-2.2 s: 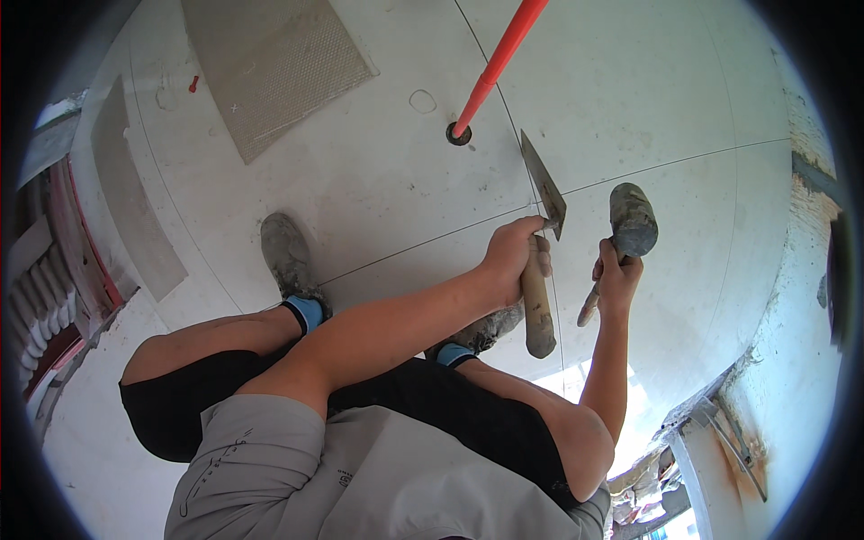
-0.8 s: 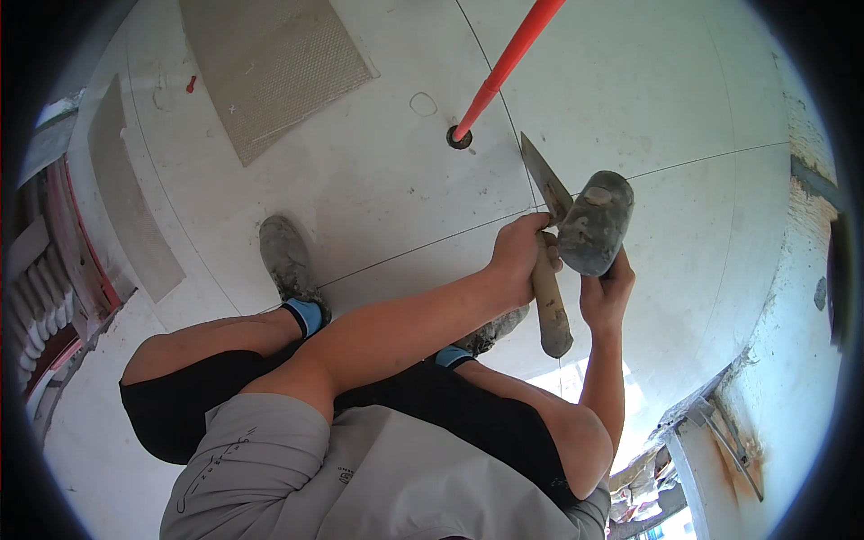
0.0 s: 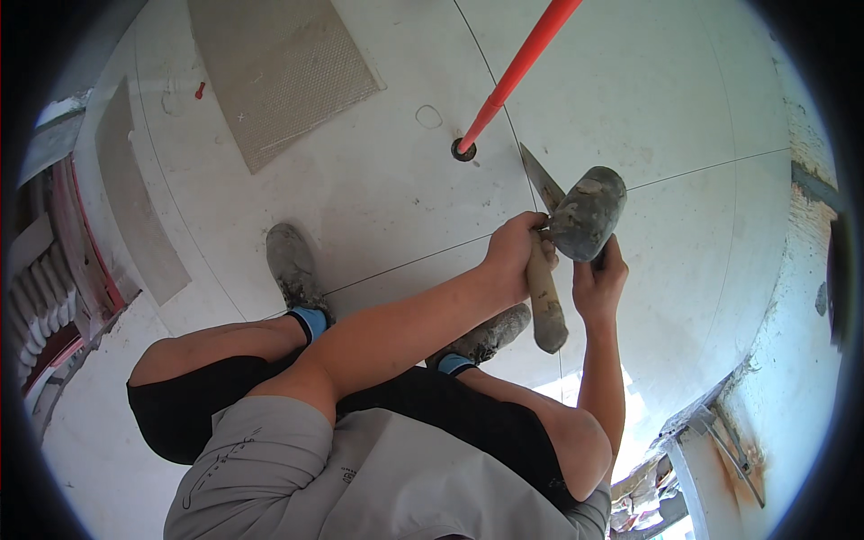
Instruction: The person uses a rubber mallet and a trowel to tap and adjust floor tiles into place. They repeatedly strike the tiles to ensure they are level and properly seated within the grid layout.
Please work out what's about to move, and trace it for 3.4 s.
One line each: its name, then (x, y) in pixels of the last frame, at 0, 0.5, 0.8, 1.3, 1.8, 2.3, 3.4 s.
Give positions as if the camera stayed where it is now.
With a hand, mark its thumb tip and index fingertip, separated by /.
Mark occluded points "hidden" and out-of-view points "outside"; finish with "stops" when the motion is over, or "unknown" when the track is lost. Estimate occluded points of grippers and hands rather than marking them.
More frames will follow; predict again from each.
steel trowel with wooden handle: (551, 202) (586, 251) (391, 228) (171, 114) (127, 71) hidden hidden
rubber mallet with wooden handle: (589, 219) (682, 245) (626, 265) (507, 251) outside outside (309, 45)
left hand: (540, 217)/(547, 224) (571, 272)/(572, 280) (342, 232)/(350, 229) (152, 147)/(160, 141) (108, 105)/(114, 98) unknown
right hand: (583, 243)/(589, 247) (649, 254)/(647, 263) (599, 276)/(603, 284) (470, 335)/(488, 318) outside outside (245, 51)/(254, 101)

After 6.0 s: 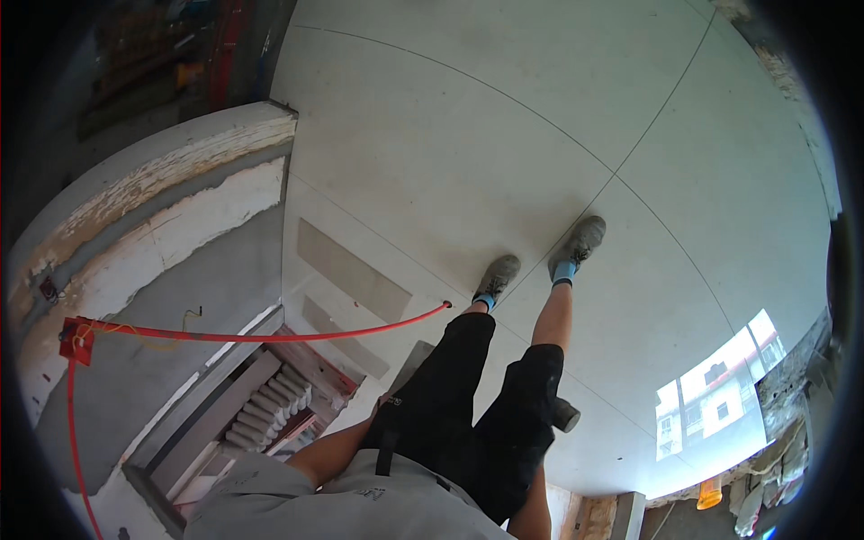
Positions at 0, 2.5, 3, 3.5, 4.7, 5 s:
rubber mallet with wooden handle: (563, 416) (526, 412) (528, 412) (565, 390) (637, 261) (642, 257)
right hand: (534, 424)/(533, 430) (497, 412)/(497, 425) (497, 413)/(496, 421) (540, 391)/(534, 405) (629, 272)/(631, 281) (633, 267)/(636, 275)

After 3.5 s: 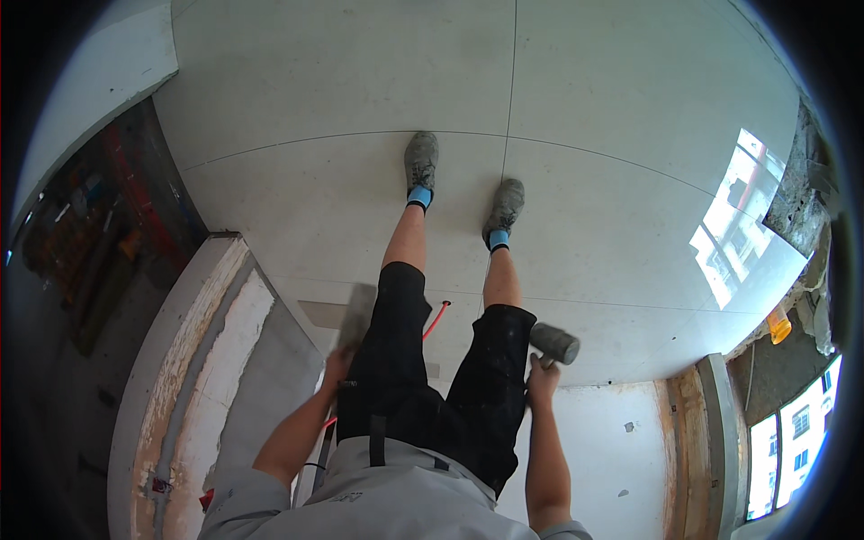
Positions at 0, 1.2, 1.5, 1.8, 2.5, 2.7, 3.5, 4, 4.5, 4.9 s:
steel trowel with wooden handle: hidden (497, 171) (493, 157) (494, 151) (498, 143) (498, 142) (520, 143) (516, 157) (532, 161) (538, 182)
rubber mallet with wooden handle: (552, 346) (573, 189) (577, 181) (576, 184) (575, 186) (575, 186) (574, 186) (574, 185) (584, 172) (584, 172)
right hand: (533, 356)/(535, 367) (571, 203)/(577, 209) (574, 195)/(580, 200) (569, 196)/(575, 201) (568, 196)/(572, 202) (567, 197)/(572, 203) (566, 196)/(571, 202) (566, 194)/(571, 200) (549, 186)/(564, 165) (553, 171)/(555, 161)

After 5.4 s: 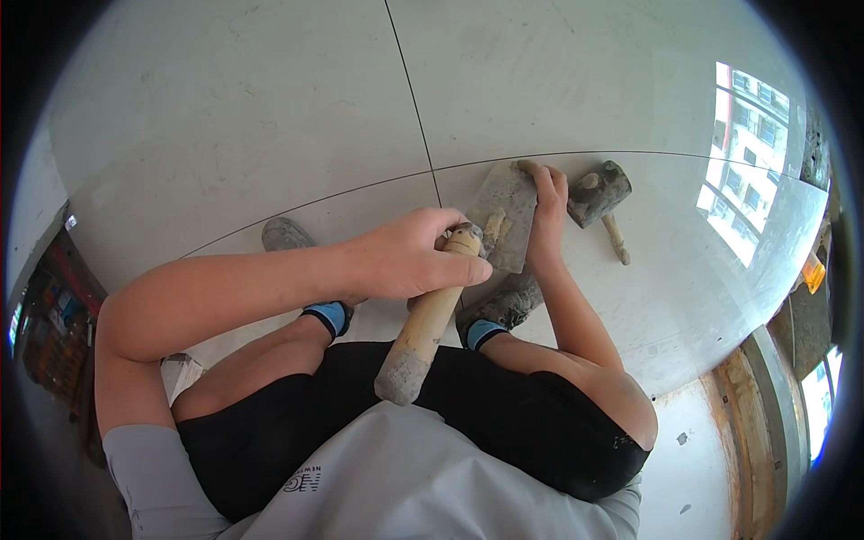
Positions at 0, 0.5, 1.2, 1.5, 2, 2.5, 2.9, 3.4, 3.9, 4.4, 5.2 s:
steel trowel with wooden handle: (493, 232) (494, 225) (483, 215) (489, 220) (487, 211) (472, 199) (477, 209) (414, 266) (397, 245) (397, 231) (346, 174)
left hand: (490, 271)/(470, 257) (493, 253)/(471, 249) (478, 220)/(461, 233) (481, 239)/(459, 247) (482, 210)/(463, 232) (461, 172)/(440, 208) (465, 193)/(440, 220) (386, 307)/(385, 298) (368, 278)/(367, 278) (349, 234)/(355, 253) (309, 251)/(335, 198)
right hand: (519, 196)/(526, 163) (513, 192)/(524, 163) (490, 199)/(518, 165) (496, 201)/(525, 169) (489, 197)/(518, 165) (487, 190)/(515, 163) (500, 195)/(519, 168) (440, 235)/(443, 191) (412, 223)/(426, 176) (403, 221)/(427, 178) (532, 164)/(542, 127)

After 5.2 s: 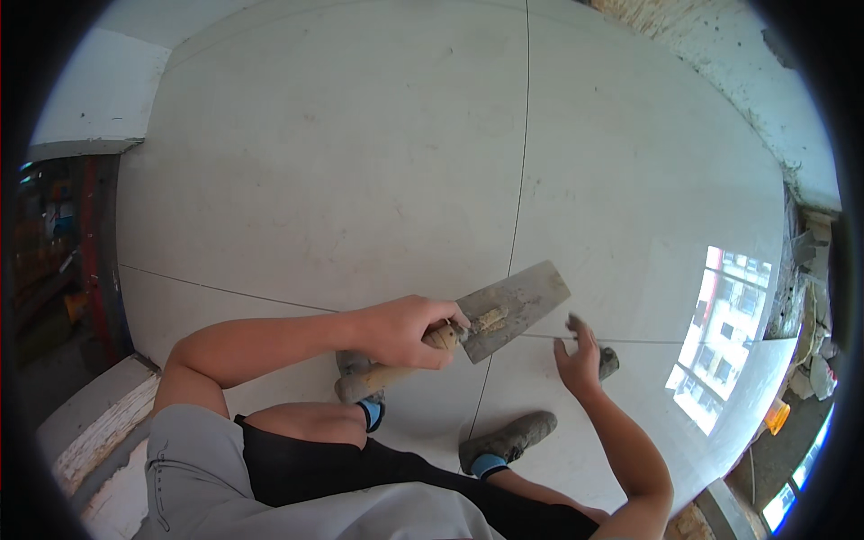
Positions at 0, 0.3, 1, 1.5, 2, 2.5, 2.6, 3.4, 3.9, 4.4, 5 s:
steel trowel with wooden handle: (486, 323) (504, 329) (506, 290) (326, 133) (249, 112) (295, 94) (309, 91) (410, 44) (494, 86) (531, 102) (532, 87)
rubber mallet with wooden handle: (606, 363) (606, 363) (599, 370) (604, 370) (607, 209) (526, 140) (531, 126) (528, 1) (571, 38) (577, 39) (576, 47)
left hand: (449, 361)/(462, 333) (453, 360)/(479, 331) (464, 330)/(484, 297) (304, 185)/(297, 160) (242, 154)/(232, 144) (279, 137)/(262, 133) (290, 138)/(272, 133) (382, 48)/(367, 60) (462, 86)/(460, 108) (498, 109)/(499, 127) (508, 97)/(508, 117)
right hand: (560, 343)/(573, 320) (607, 369)/(611, 371) (595, 385)/(605, 378) (601, 392)/(606, 394) (631, 250)/(638, 241) (555, 167)/(555, 158) (561, 148)/(555, 140) (548, 18)/(553, 21) (595, 68)/(596, 68) (605, 74)/(604, 76) (604, 82)/(602, 84)

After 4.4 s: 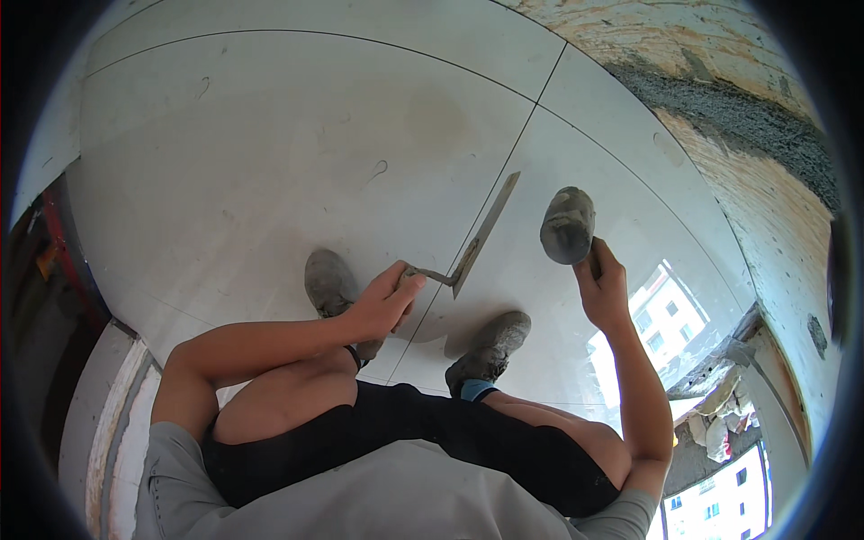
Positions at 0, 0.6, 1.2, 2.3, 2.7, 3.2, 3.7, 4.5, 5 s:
steel trowel with wooden handle: (467, 262) (476, 249) (486, 248) (495, 238) (505, 218) (557, 253) (532, 357) (531, 431) outside
rubber mallet with wooden handle: (570, 228) (561, 237) (567, 251) (505, 326) (519, 316) (587, 344) (425, 436) (374, 410) (371, 392)
left hand: (421, 279)/(417, 290) (436, 269)/(429, 286) (456, 269)/(445, 290) (465, 251)/(457, 275) (474, 222)/(472, 255) (498, 317)/(494, 301) (476, 378)/(481, 364) (482, 449)/(492, 443) outside
right hand: (580, 256)/(582, 245) (570, 265)/(573, 253) (572, 283)/(575, 266) (534, 338)/(539, 309) (545, 338)/(552, 307) (562, 366)/(568, 359) (414, 451)/(425, 439) (361, 405)/(358, 404) (360, 392)/(360, 388)

